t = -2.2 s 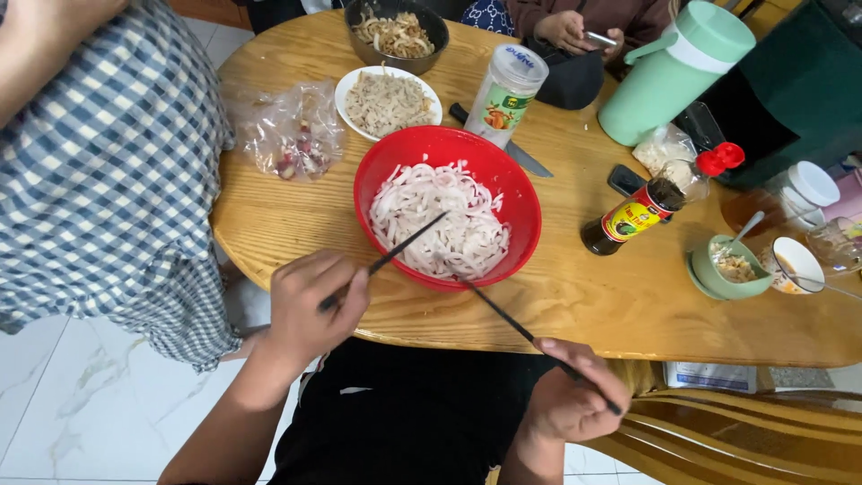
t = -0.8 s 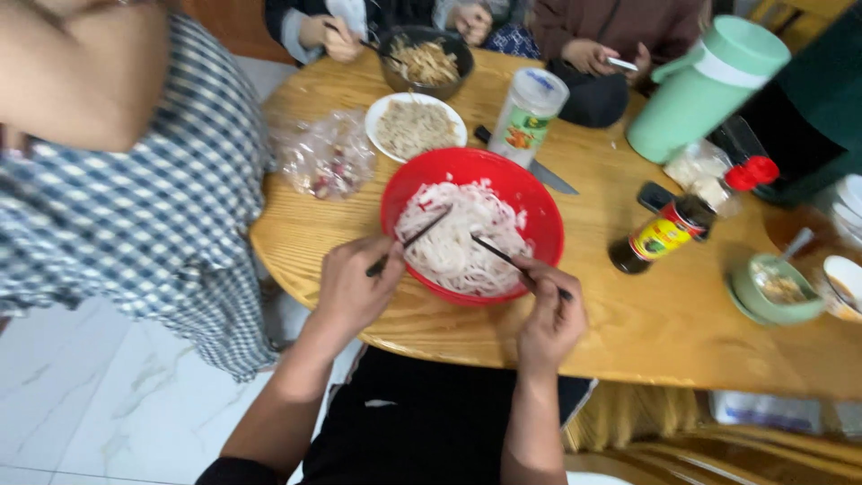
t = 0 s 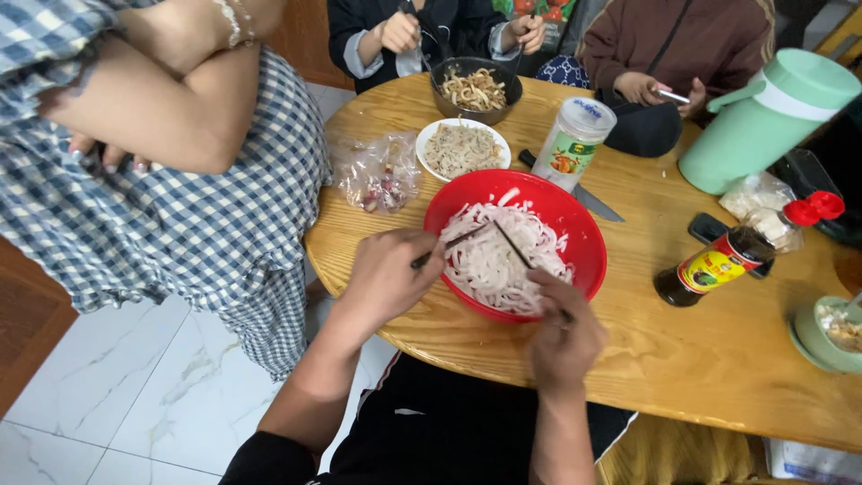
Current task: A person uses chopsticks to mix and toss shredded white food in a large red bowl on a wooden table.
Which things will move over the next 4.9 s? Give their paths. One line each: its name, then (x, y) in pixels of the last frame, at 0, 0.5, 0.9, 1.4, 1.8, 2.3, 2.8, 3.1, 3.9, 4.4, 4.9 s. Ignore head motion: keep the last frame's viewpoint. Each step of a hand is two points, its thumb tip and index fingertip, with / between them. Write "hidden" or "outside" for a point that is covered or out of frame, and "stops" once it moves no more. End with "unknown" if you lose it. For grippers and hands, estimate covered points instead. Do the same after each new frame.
black chopstick: (450, 244) (463, 243) (453, 219) (438, 237) (464, 243) (474, 227) (434, 241) (464, 249) (424, 256) (444, 255) (446, 221)
black chopstick: (531, 269) (571, 278) (584, 326) (584, 283) (567, 289) (521, 282) (606, 294) (564, 281) (546, 257) (594, 284) (615, 330)
shredded white food: (504, 256) (516, 250) (519, 248) (521, 250) (516, 253) (525, 251) (507, 249) (504, 250) (510, 248) stops
left hand: (445, 253)/(432, 268) (455, 249)/(439, 269) (445, 216)/(434, 240) (429, 237)/(417, 258) (457, 241)/(444, 264) (466, 233)/(447, 249) (430, 241)/(414, 263) (453, 251)/(435, 272) (410, 254)/(387, 289) (436, 258)/(420, 282) (433, 225)/(413, 253)
right hand: (547, 298)/(538, 295) (605, 290)/(583, 293) (644, 344)/(610, 337) (618, 311)/(598, 300) (605, 299)/(582, 300) (545, 302)/(536, 298) (658, 306)/(636, 309) (613, 290)/(590, 294) (553, 271)/(547, 270) (646, 297)/(619, 294) (693, 349)/(660, 348)

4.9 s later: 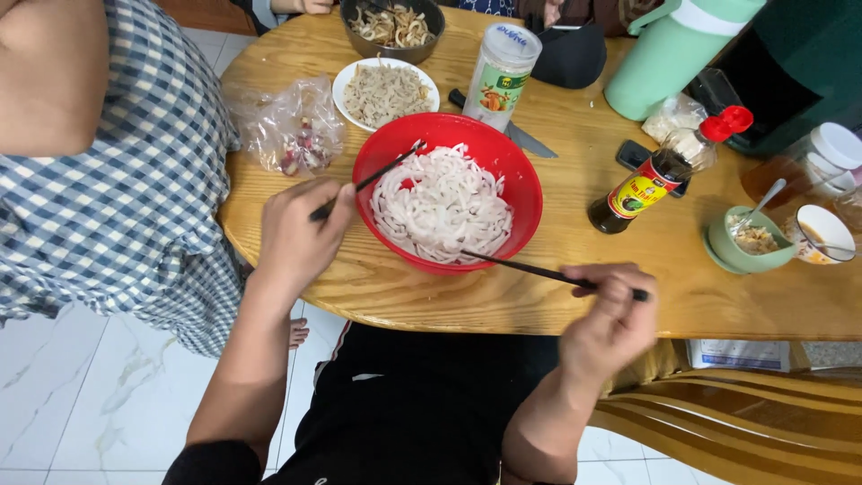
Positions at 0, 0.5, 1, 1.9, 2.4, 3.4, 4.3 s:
black chopstick: (368, 181) (387, 208) (376, 233) (344, 198) (408, 224) (394, 250) (355, 231)
black chopstick: (552, 273) (491, 204) (508, 185) (450, 216) (540, 231) (502, 229) (540, 290)
shredded white food: (442, 203) (442, 204) (442, 206) (465, 203) (456, 206) stops
left hand: (352, 187)/(336, 222) (374, 209)/(353, 235) (353, 233)/(334, 260) (335, 201)/(323, 236) (412, 246)/(395, 261) (392, 281)/(369, 289) (359, 243)/(344, 259)
right hand: (625, 282)/(595, 284) (506, 216)/(499, 209) (526, 179)/(509, 188) (458, 234)/(454, 229) (581, 231)/(559, 243) (538, 259)/(526, 243) (588, 317)/(562, 305)

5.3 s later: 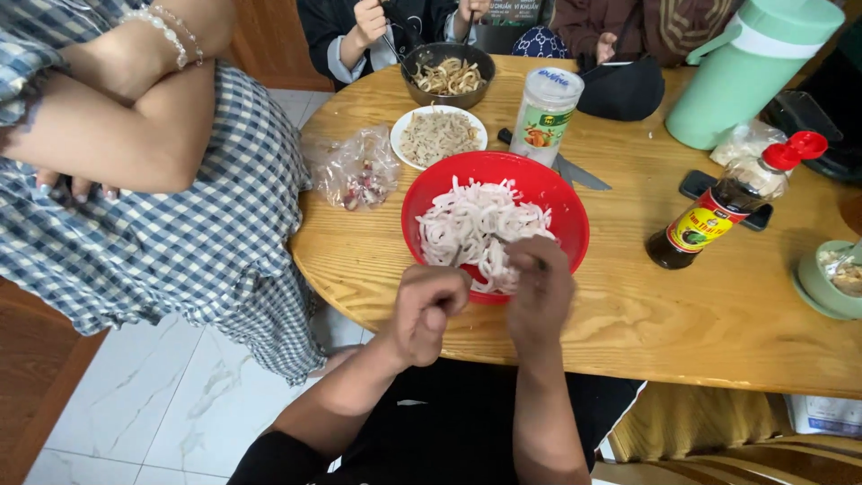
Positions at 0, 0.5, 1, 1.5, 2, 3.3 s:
black chopstick: (454, 261) (440, 258) (414, 231) (401, 227) (407, 230) (423, 243)
black chopstick: (517, 251) (506, 260) (601, 259) (596, 306) (511, 255) (504, 288)
shredded white food: (482, 229) (483, 227) (486, 242) (498, 237) (479, 234) (487, 239)
left hand: (432, 318)/(445, 322) (441, 313)/(445, 337) (380, 218)/(392, 249) (318, 233)/(342, 265) (347, 204)/(362, 238) (378, 238)/(392, 267)
right hand: (535, 267)/(521, 253) (505, 261)/(485, 275) (685, 273)/(631, 279) (745, 367)/(668, 350) (506, 266)/(503, 261) (456, 331)/(456, 326)

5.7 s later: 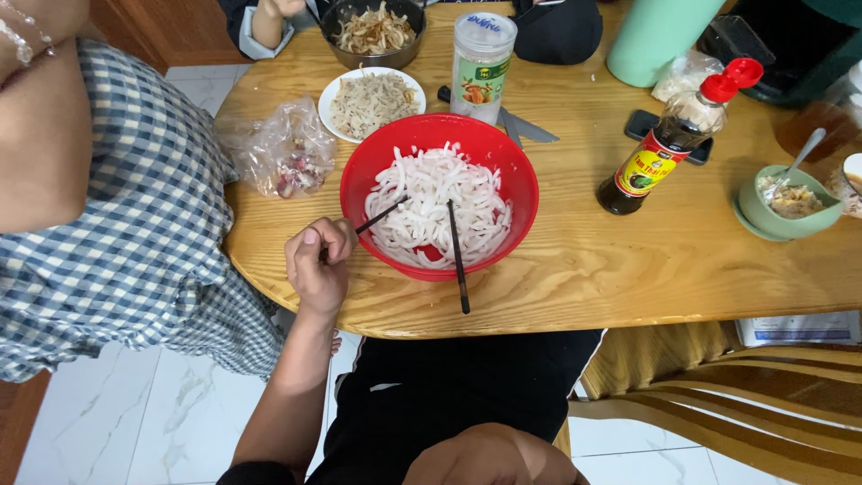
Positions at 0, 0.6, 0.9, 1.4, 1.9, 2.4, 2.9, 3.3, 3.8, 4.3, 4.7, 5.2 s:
black chopstick: (366, 225) (344, 236) (307, 246) (333, 222) (351, 222) (372, 215) (369, 210) (370, 203) (360, 204) (360, 209) stops
black chopstick: (458, 256) (461, 252) (577, 240) (549, 224) (525, 234) (523, 235) (531, 229) (528, 220) (544, 239) (531, 245) stops
left hand: (314, 229)/(334, 261) (287, 249)/(318, 279) (241, 245)/(282, 276) (296, 207)/(316, 233) (318, 211)/(338, 225) (307, 215)/(327, 228) (300, 210)/(320, 223) (295, 203)/(317, 216) (289, 204)/(314, 218) (295, 205)/(318, 220) stops
right hand: outside (463, 291)/(455, 280) (595, 261)/(583, 250) (600, 224)/(576, 231) (566, 248)/(546, 246) (572, 262)/(556, 254) (589, 265)/(571, 254) (604, 267)/(585, 254) (618, 288)/(598, 276) (606, 286)/(586, 276) stops

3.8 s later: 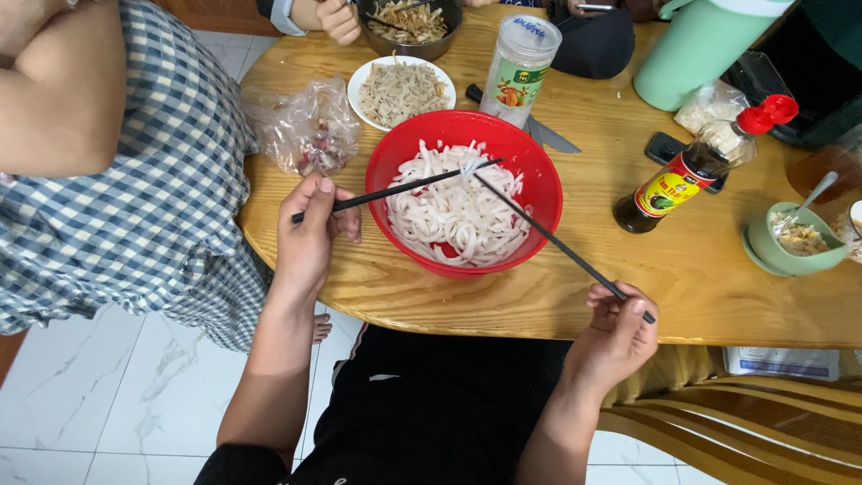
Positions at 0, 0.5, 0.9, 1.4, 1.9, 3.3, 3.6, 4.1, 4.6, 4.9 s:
black chopstick: (397, 189) (397, 194) (392, 195) (393, 200) (385, 200) (364, 213) (368, 210) (355, 202) (373, 208) (376, 207)
black chopstick: (563, 247) (549, 251) (540, 248) (545, 245) (551, 244) (530, 247) (556, 252) (581, 270) (546, 252) (546, 253)
left hand: (327, 181)/(349, 197) (333, 182)/(354, 200) (327, 183)/(348, 201) (330, 186)/(350, 206) (320, 189)/(339, 207) (324, 193)/(342, 220) (317, 192)/(334, 215) (299, 189)/(313, 212) (320, 193)/(337, 215) (321, 194)/(339, 215)
right hand: (641, 302)/(621, 288) (628, 298)/(607, 287) (620, 295)/(600, 284) (624, 295)/(605, 284) (629, 298)/(610, 285) (610, 280)/(588, 273) (639, 297)/(617, 286) (659, 306)/(633, 303) (621, 294)/(601, 283) (614, 290)/(594, 284)

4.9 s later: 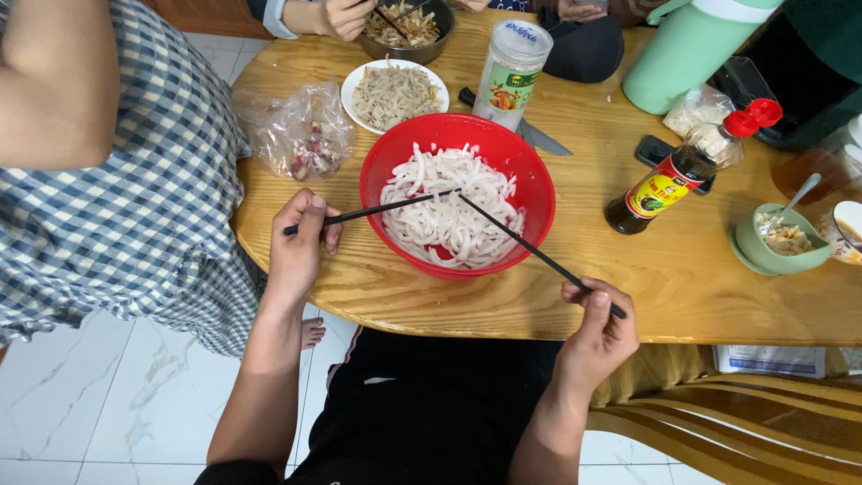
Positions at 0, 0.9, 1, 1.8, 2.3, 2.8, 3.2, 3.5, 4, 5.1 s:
black chopstick: (373, 210) (384, 215) (386, 213) (354, 211) (373, 218) (333, 209) (368, 194) (328, 195) (381, 180) (350, 198)
black chopstick: (541, 255) (523, 257) (532, 259) (556, 272) (526, 245) (577, 261) (530, 219) (592, 245) (552, 207) (569, 239)
left hand: (318, 197)/(336, 218) (334, 201)/(348, 222) (333, 202)/(348, 221) (309, 199)/(325, 223) (336, 195)/(351, 222) (298, 189)/(312, 217) (328, 171)/(345, 198) (295, 175)/(300, 208) (339, 154)/(357, 185) (322, 175)/(329, 199)
right hand: (608, 291)/(589, 284) (583, 293)/(564, 288) (595, 298)/(575, 293) (605, 303)/(585, 299) (582, 260)/(556, 258) (643, 254)/(611, 266) (580, 226)/(556, 228) (654, 254)/(629, 259) (614, 225)/(586, 224) (631, 239)/(607, 246)

